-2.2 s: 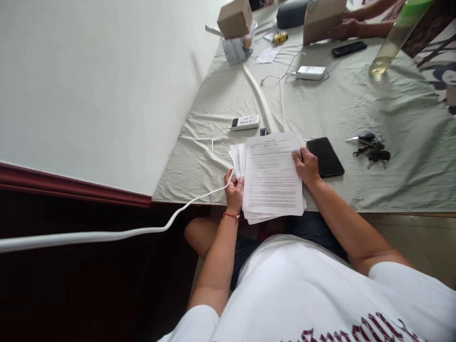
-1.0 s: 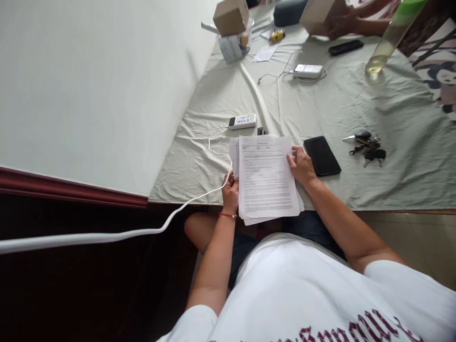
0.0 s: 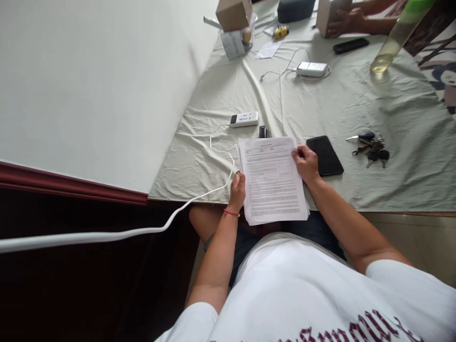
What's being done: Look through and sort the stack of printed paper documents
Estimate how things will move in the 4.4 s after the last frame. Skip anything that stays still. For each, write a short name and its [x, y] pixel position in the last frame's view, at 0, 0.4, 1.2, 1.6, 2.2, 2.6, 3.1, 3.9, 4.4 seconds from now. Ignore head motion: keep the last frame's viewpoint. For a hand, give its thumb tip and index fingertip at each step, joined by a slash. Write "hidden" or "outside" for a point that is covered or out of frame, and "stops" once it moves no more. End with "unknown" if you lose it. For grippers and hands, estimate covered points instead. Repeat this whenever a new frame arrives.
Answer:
stack of printed paper documents: [273, 180] [272, 180] [271, 193] [272, 199] [261, 188] [260, 127] [269, 136] [271, 155] [271, 183]
left hand: [243, 173]/[247, 172] [249, 176]/[249, 172] [250, 177]/[249, 175] [247, 174]/[248, 173] [227, 172]/[237, 170] [227, 142]/[230, 134] [245, 155]/[243, 146] [246, 171]/[247, 164] [240, 177]/[251, 174]
right hand: [293, 152]/[292, 153] [285, 143]/[284, 129] [245, 150]/[244, 153] [244, 158]/[242, 160] [274, 178]/[273, 178] [279, 144]/[282, 130] [281, 154]/[280, 137] [281, 159]/[282, 153] [289, 164]/[289, 176]

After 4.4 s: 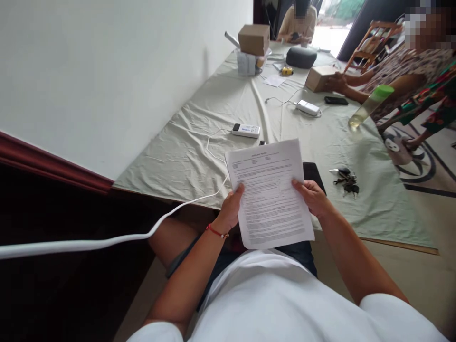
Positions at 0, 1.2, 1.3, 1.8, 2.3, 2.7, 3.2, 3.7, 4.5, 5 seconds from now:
stack of printed paper documents: [271, 195] [276, 210] [277, 212] [273, 213] [274, 215] [272, 214] [274, 213] [278, 201] [279, 195] [273, 196]
left hand: [243, 183]/[250, 182] [260, 186]/[262, 188] [256, 180]/[256, 182] [251, 178]/[254, 185] [250, 179]/[253, 186] [246, 180]/[249, 187] [253, 178]/[252, 184] [258, 181]/[254, 184] [253, 180]/[254, 186] [252, 180]/[252, 185]
right hand: [293, 180]/[287, 191] [265, 164]/[266, 171] [264, 165]/[265, 173] [257, 169]/[253, 167] [254, 172]/[249, 168] [257, 171]/[252, 168] [266, 168]/[267, 173] [268, 161]/[268, 166] [270, 151]/[268, 150] [259, 142]/[260, 139]

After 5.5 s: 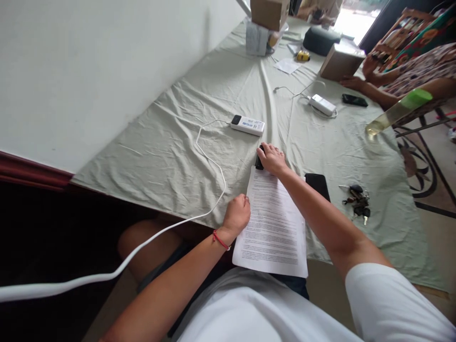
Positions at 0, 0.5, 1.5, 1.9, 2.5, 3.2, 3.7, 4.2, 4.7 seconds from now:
stack of printed paper documents: [271, 221] [271, 223] [254, 248] [260, 220] [262, 185] [258, 181] [265, 180] [267, 183] [264, 185]
left hand: [246, 197]/[247, 206] [255, 197]/[252, 206] [242, 229]/[247, 239] [240, 215]/[248, 213] [245, 192]/[249, 191] [242, 194]/[242, 187] [233, 189]/[239, 185] [233, 190]/[240, 190] [234, 191]/[240, 189]

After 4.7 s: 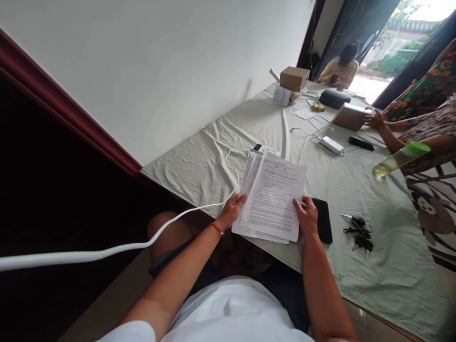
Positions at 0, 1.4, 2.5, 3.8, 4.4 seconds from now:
right hand: [294, 199]/[297, 199] [308, 198]/[308, 197] [290, 200]/[290, 198] [291, 200]/[290, 199] [301, 198]/[301, 197]

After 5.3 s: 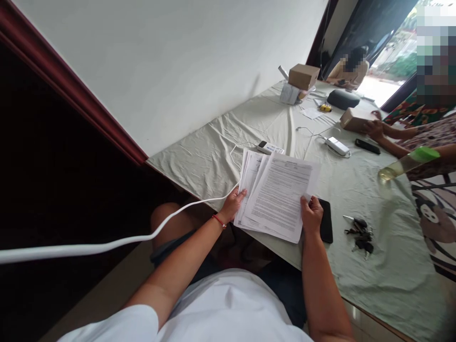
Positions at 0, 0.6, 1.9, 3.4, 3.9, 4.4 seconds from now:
stack of printed paper documents: [277, 195] [272, 195] [269, 195] [299, 211] [303, 214] [297, 198]
left hand: [248, 189]/[250, 187] [251, 191]/[252, 189] [255, 195]/[255, 192] [266, 209]/[268, 202] [264, 215]/[264, 213] [259, 215]/[262, 210]

